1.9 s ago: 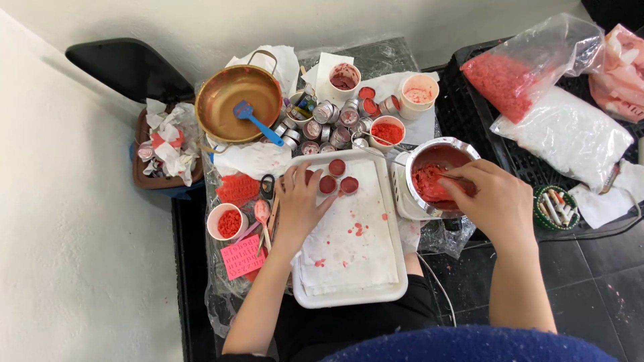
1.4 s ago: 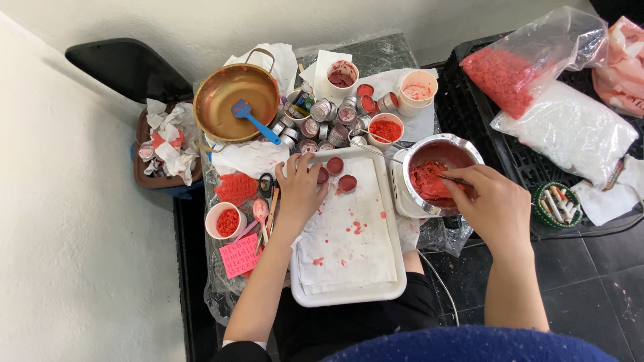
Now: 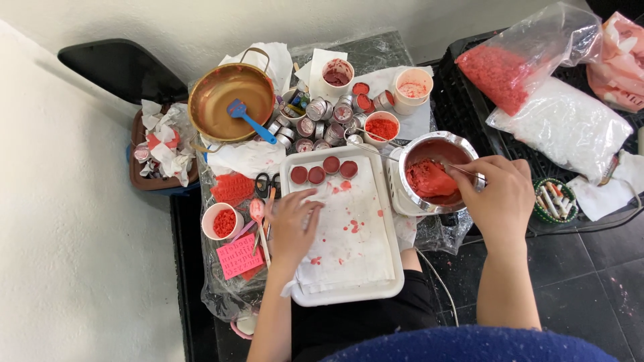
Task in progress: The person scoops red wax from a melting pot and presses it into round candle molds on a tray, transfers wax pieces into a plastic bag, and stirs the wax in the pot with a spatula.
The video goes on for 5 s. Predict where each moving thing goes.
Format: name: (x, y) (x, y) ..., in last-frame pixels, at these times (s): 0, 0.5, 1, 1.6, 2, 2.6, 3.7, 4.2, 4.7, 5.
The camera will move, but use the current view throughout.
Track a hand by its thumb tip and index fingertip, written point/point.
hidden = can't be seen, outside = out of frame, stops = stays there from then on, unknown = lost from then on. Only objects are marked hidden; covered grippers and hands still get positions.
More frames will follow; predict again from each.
thin metal tool: (464, 170) (489, 156) (382, 207) (244, 244) (256, 242) stops
left hand: (322, 213)/(323, 210) (294, 226)/(295, 218) (360, 245)/(357, 228) (254, 268)/(253, 270) (257, 258)/(253, 266) (257, 256)/(259, 249) (248, 257)/(234, 245) (382, 225)/(384, 186) (453, 196)/(456, 159) (414, 184)/(437, 167)
right hand: (453, 172)/(464, 169) (495, 170)/(492, 154) (379, 220)/(369, 212) (325, 227)/(319, 223) (460, 180)/(463, 173) (446, 170)/(441, 142) (456, 176)/(457, 144) (538, 188)/(506, 144) (546, 211)/(458, 181) (478, 202)/(463, 185)

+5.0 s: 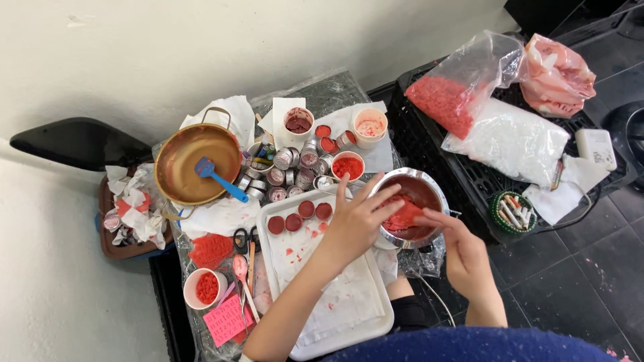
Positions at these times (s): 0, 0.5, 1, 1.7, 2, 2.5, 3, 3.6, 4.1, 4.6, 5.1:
clear zip bag of red wax pieces: (461, 85) (461, 85) (461, 85) (467, 86) (470, 56) (404, 92) (261, 189) (211, 233) (211, 244) (231, 224) (294, 218)
long white plastic spoon: (245, 287) (245, 287) (245, 287) (245, 287) (245, 287) (245, 287) (245, 287) (245, 287) (264, 313) (370, 269) (325, 210)
left hand: (382, 217)/(401, 199) (385, 207)/(406, 182) (403, 145)/(405, 133) (423, 141)/(422, 109) (443, 125)/(422, 114) (343, 151)/(362, 139) (229, 232)/(207, 212) (159, 275)/(168, 257) (155, 290)/(174, 270) (166, 265)/(180, 248) (215, 242)/(236, 237)
right hand: (444, 226)/(428, 211) (460, 192)/(468, 160) (471, 113)/(495, 96) (471, 107)/(495, 88) (466, 101)/(492, 74) (401, 173)/(432, 136) (350, 197)/(368, 156) (286, 238)/(289, 229) (271, 323)/(266, 324) (414, 281)/(411, 276) (352, 216)/(351, 205)

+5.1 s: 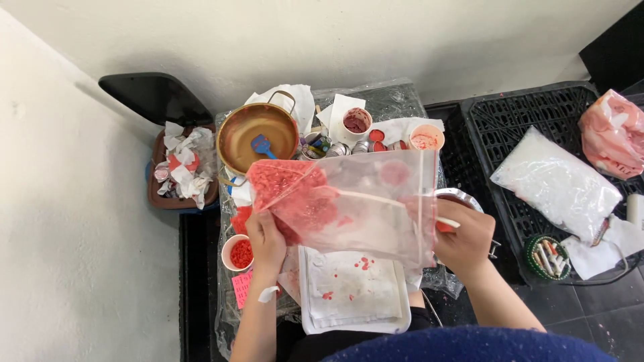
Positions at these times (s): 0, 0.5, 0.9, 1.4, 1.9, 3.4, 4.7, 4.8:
clear zip bag of red wax pieces: (340, 203) (384, 199) (397, 197) (395, 195) (388, 183) (419, 192) (398, 181) (397, 181)
long white plastic spoon: (382, 201) (387, 205) (446, 212) (494, 240) (523, 249) (448, 204) (529, 252) (541, 259)
left hand: (260, 207)/(277, 208) (304, 192)/(309, 177) (320, 181)/(328, 178) (331, 173)/(332, 178) (329, 164)/(331, 164) (348, 165)/(354, 162) (340, 154)/(344, 149) (338, 154)/(342, 149)
right hand: (411, 213)/(414, 202) (413, 208)/(406, 205) (489, 218)/(482, 210) (545, 250)/(539, 244) (576, 260)/(567, 253) (466, 237)/(479, 224) (578, 266)/(570, 259) (588, 272)/(579, 265)

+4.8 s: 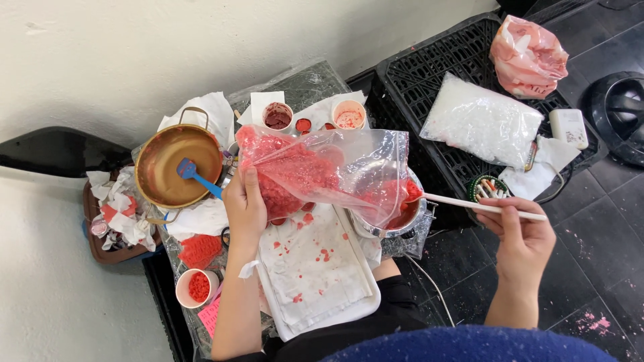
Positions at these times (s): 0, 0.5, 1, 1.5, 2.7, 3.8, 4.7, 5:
clear zip bag of red wax pieces: (320, 175) (312, 171) (318, 172) (336, 179) (315, 178) (242, 200) (129, 292) (136, 285)
long white plastic spoon: (471, 205) (469, 203) (440, 192) (375, 189) (462, 212) (414, 211) (192, 208) (186, 213)
left hand: (250, 168)/(257, 160) (242, 167)/(249, 159) (249, 167)/(255, 159) (264, 173)/(277, 169) (241, 171)/(254, 161) (160, 223)/(176, 195) outside/(74, 329) outside/(82, 319)
right hand: (510, 205)/(502, 200) (499, 215)/(495, 209) (477, 203)/(473, 195) (407, 196)/(398, 187) (504, 214)/(497, 206) (453, 215)/(444, 209) (213, 209)/(208, 203) (203, 227)/(197, 205)

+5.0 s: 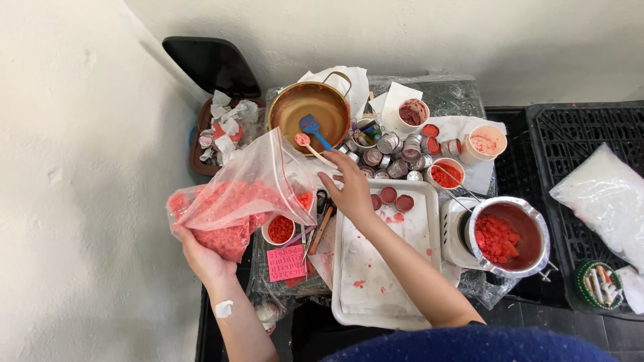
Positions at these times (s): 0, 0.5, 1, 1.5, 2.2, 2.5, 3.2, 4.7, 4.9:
clear zip bag of red wax pieces: (241, 196) (271, 195) (309, 182) (414, 120) (487, 39) (440, 42) (437, 102) (448, 109) (448, 109)
long white plastic spoon: (319, 155) (315, 148) (311, 141) stops
paper cup of dark red wax: (413, 115) (413, 115) (413, 115) (409, 113) (404, 110) (378, 100) (382, 101) (379, 105) (379, 105)
left hand: (173, 228)/(192, 203) (206, 223)/(219, 202) (251, 200)/(253, 187) (360, 114)/(350, 89) (414, 125)/(410, 81) (384, 117)/(378, 83) (389, 128)/(389, 92) (346, 201)/(346, 188) (312, 220)/(311, 209)
right hand: (320, 173)/(324, 152) (340, 199)/(338, 189) (382, 195)/(396, 182) (504, 115)/(490, 112) (557, 7)/outside (489, 21)/(474, 6) (495, 109)/(504, 122) (503, 255)/(498, 224) (393, 224)/(392, 197)

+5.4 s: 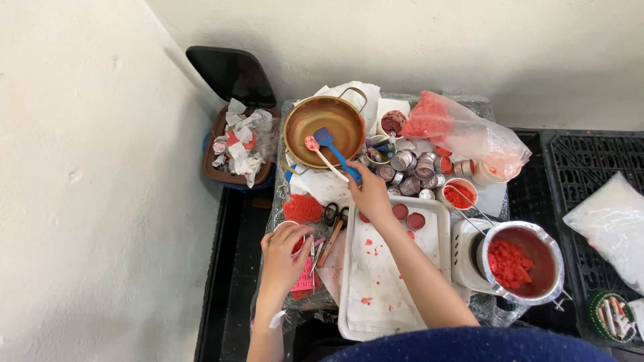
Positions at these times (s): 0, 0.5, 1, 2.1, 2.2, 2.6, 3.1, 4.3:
blue silicone spatula: (337, 155) (343, 142) (537, 276) (543, 286) (572, 294) (557, 286) (552, 282) (565, 283)
left hand: (311, 240)/(311, 232) (318, 239)/(318, 229) (388, 243)/(390, 227) (459, 270)/(456, 244) (457, 270)/(454, 245) (461, 273)/(458, 245) (466, 271)/(463, 243) (459, 274)/(458, 249)
right hand: (347, 180)/(349, 163) (361, 172)/(355, 155) (580, 304)/(593, 301) (564, 306)/(567, 301) (600, 309)/(602, 303) (597, 309)/(601, 302) (494, 299)/(517, 300) (597, 304)/(593, 298)

